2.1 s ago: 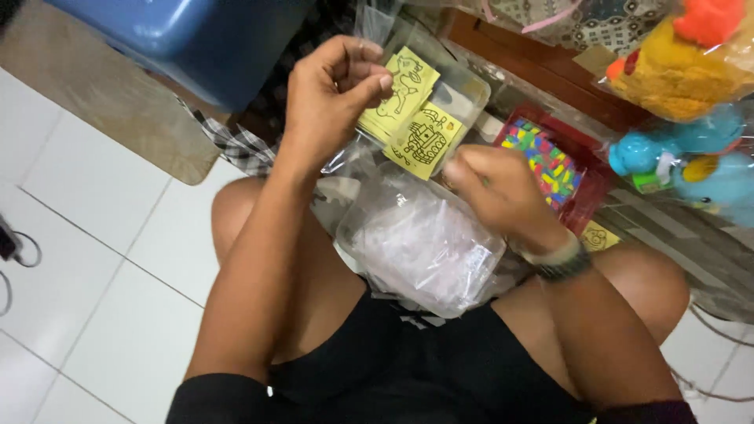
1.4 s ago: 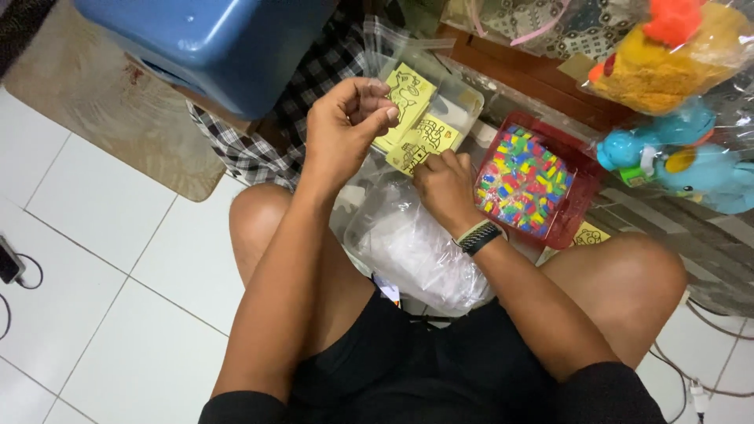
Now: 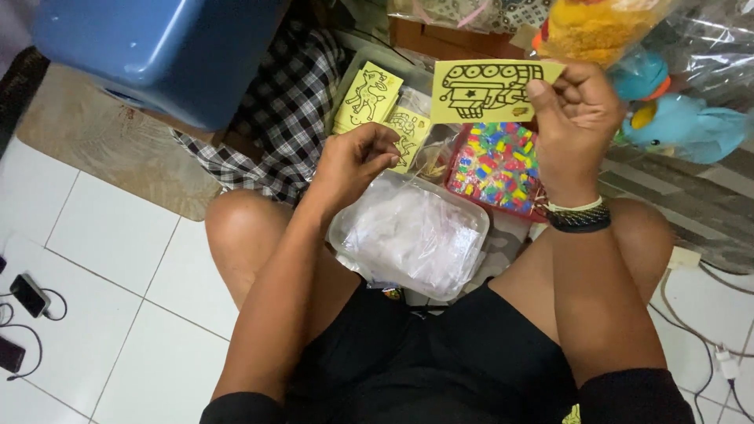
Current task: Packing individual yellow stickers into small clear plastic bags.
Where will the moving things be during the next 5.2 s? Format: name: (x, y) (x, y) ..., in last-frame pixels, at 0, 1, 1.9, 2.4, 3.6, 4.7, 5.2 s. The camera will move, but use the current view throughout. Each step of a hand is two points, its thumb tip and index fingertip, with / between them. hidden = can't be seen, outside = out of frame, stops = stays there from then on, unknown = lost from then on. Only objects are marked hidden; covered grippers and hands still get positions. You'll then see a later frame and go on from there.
yellow sticker with tank drawing: (489, 91) (448, 135) (403, 170) (387, 151) (364, 161) (398, 174) (402, 180)
small clear plastic bag: hidden (428, 142) (411, 148) (396, 130) (372, 141) (411, 161) (411, 171)
left hand: (390, 161)/(394, 142) (406, 168)/(408, 153) (404, 154)/(406, 135) (380, 145)/(378, 140) (362, 156)/(360, 143) (389, 180)/(392, 162) (394, 182)/(402, 163)
right hand: (530, 85)/(548, 77) (480, 112)/(469, 94) (436, 148)/(449, 94) (467, 153)/(466, 147) (461, 170)/(462, 163) (444, 141)/(438, 130) (426, 157)/(424, 150)

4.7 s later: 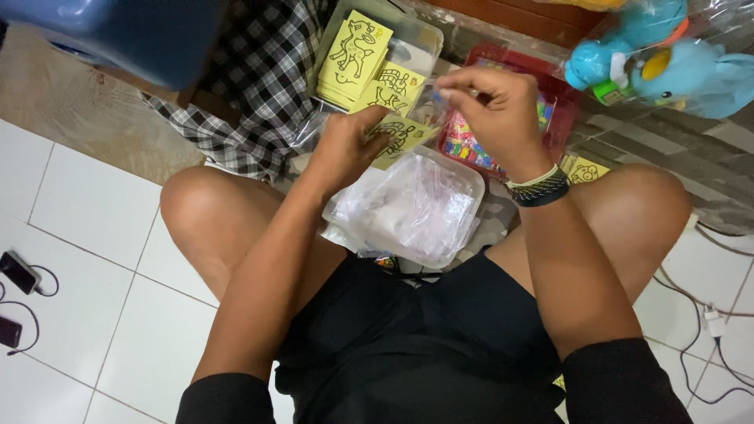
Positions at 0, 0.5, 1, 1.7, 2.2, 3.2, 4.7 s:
yellow sticker with tank drawing: (395, 135) (399, 142) (398, 142) (399, 138) (404, 123) (403, 124) (398, 134)
small clear plastic bag: (409, 120) (409, 131) (410, 131) (411, 120) (413, 101) (412, 98) (408, 113)
bunch of small colorful pieces: (442, 99) (430, 109) (428, 125) (415, 137) (423, 123) (403, 152) (390, 165)
left hand: (385, 142)/(388, 122) (391, 144)/(399, 123) (392, 142)/(398, 127) (394, 126)/(398, 114) (393, 109)/(394, 91) (390, 107)/(397, 85) (381, 137)/(374, 54)
right hand: (445, 95)/(438, 83) (425, 114)/(423, 107) (432, 127)/(427, 121) (441, 106)/(432, 92) (448, 103)/(459, 66) (435, 109)/(432, 72) (439, 103)/(446, 58)

